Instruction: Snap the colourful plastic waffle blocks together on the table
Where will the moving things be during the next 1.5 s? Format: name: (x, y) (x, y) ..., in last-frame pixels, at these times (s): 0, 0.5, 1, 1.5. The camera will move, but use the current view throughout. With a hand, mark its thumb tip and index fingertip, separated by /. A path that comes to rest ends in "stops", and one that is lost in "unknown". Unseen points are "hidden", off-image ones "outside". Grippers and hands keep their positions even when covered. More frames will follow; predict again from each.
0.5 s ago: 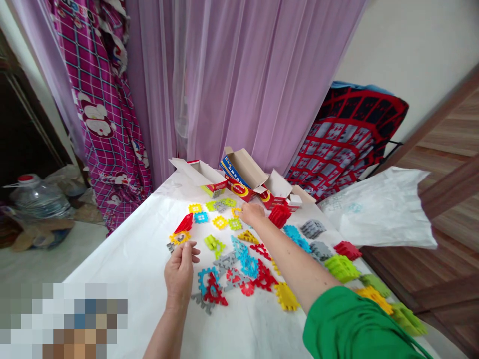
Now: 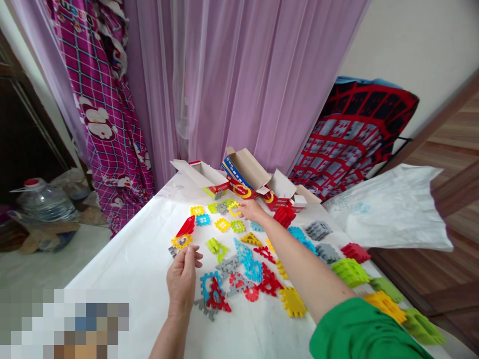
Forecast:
yellow square waffle block: (235, 210) (229, 252) (234, 252) (237, 275)
left hand: (194, 246)/(198, 249) (223, 255)/(219, 254) (231, 263)/(224, 260) (235, 268)/(227, 266)
right hand: (238, 211)/(236, 210) (232, 254)/(227, 242) (238, 259)/(242, 253) (238, 281)/(233, 259)

